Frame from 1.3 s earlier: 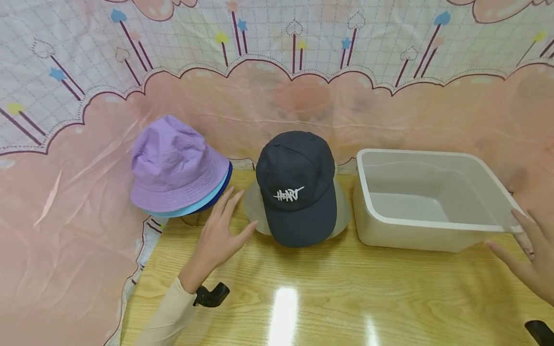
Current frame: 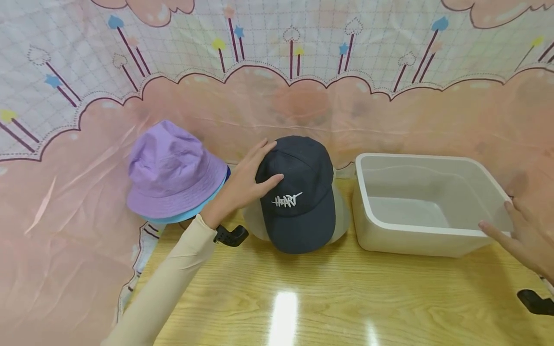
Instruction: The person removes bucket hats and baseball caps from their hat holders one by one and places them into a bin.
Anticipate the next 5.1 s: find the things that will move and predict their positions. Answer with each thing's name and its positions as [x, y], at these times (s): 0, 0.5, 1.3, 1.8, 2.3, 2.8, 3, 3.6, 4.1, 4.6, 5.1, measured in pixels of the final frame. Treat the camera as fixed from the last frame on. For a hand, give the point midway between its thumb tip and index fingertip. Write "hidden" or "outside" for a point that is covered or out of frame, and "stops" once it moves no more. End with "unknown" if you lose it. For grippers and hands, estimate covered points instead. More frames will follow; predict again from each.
black baseball cap with white lettering: [296, 191] [297, 191] [297, 189] [300, 185] [313, 176] [328, 169] [337, 166] [373, 153] [403, 158] [410, 170] [430, 186]
left hand: [274, 159] [284, 155] [287, 149] [299, 142] [317, 130] [339, 112] [348, 103] [393, 95] [427, 108] [436, 128] [451, 148]

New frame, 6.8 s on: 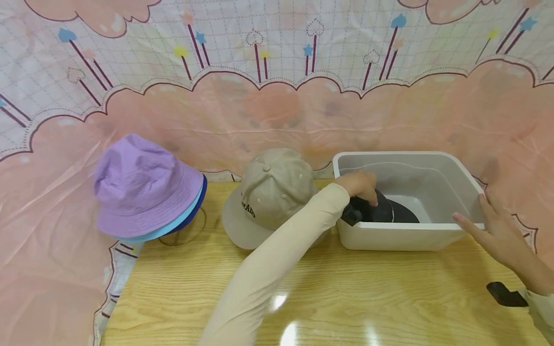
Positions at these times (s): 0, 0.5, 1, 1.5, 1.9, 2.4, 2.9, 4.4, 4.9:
beige Colorado baseball cap: [272, 193] [272, 193] [272, 193] [272, 193] [272, 193] [272, 193] [269, 200] [262, 195] [260, 189]
left hand: [367, 199] [374, 174] [364, 157] [338, 152] [303, 159] [275, 168] [270, 172] [255, 156] [250, 149]

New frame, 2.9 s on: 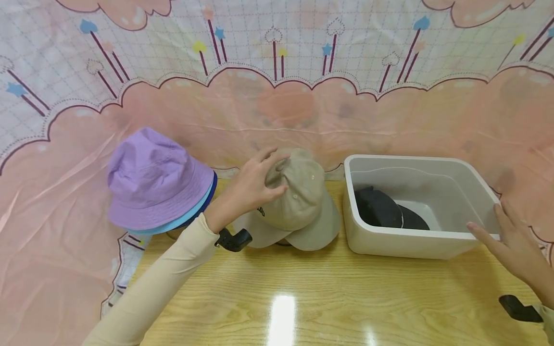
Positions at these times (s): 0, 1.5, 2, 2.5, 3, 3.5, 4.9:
beige Colorado baseball cap: [289, 199] [280, 193] [278, 186] [276, 181] [280, 169] [293, 155] [378, 137]
left hand: [283, 171] [269, 155] [265, 147] [261, 140] [263, 127] [274, 109] [375, 80]

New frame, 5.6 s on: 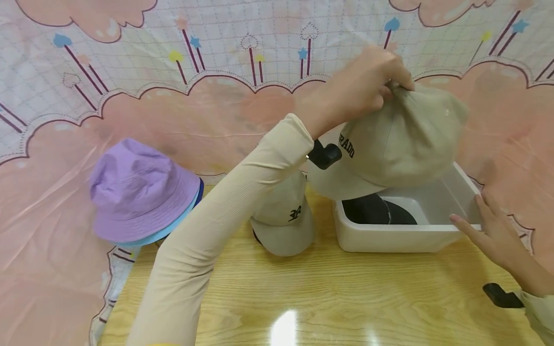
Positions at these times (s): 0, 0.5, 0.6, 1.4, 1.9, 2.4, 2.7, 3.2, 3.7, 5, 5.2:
beige Colorado baseball cap: [396, 142] [415, 155] [416, 158] [413, 190] [404, 194] [403, 195] [402, 198] [402, 201] stops
beige baseball cap with black R logo: [284, 211] [284, 211] [284, 211] [284, 211] [284, 211] [284, 211] [284, 211] [284, 211] [284, 211] [284, 211] [270, 208]
left hand: [392, 87] [410, 110] [413, 114] [408, 155] [394, 161] [388, 164] [394, 174] [404, 177] [380, 170] [290, 177] [286, 179]

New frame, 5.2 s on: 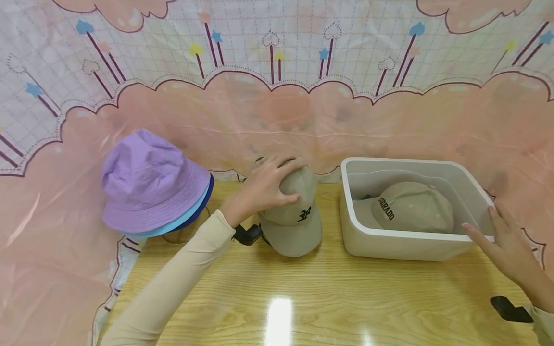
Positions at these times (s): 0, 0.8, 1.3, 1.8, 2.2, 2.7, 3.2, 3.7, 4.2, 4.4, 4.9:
beige baseball cap with black R logo: [288, 208] [292, 207] [294, 206] [294, 201] [296, 199] [296, 197] [294, 197] [298, 202] [297, 193] [291, 185] [300, 173]
left hand: [299, 180] [293, 180] [289, 172] [287, 165] [286, 163] [285, 160] [283, 162] [285, 161] [273, 146] [271, 139] [276, 119]

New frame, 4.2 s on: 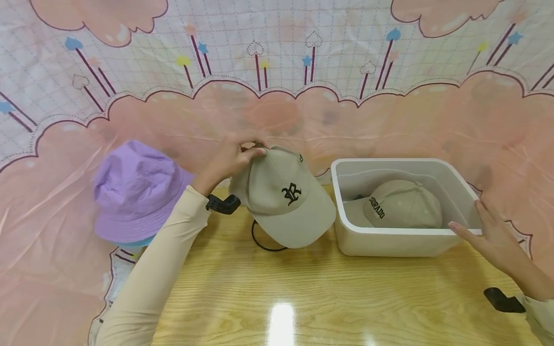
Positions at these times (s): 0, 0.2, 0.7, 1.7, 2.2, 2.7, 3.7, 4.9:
beige baseball cap with black R logo: [284, 194] [278, 187] [285, 174] [339, 158] [374, 162] [388, 168] [397, 189] [397, 205]
left hand: [262, 151] [260, 144] [263, 124] [325, 101] [359, 102] [375, 113] [386, 150] [373, 187]

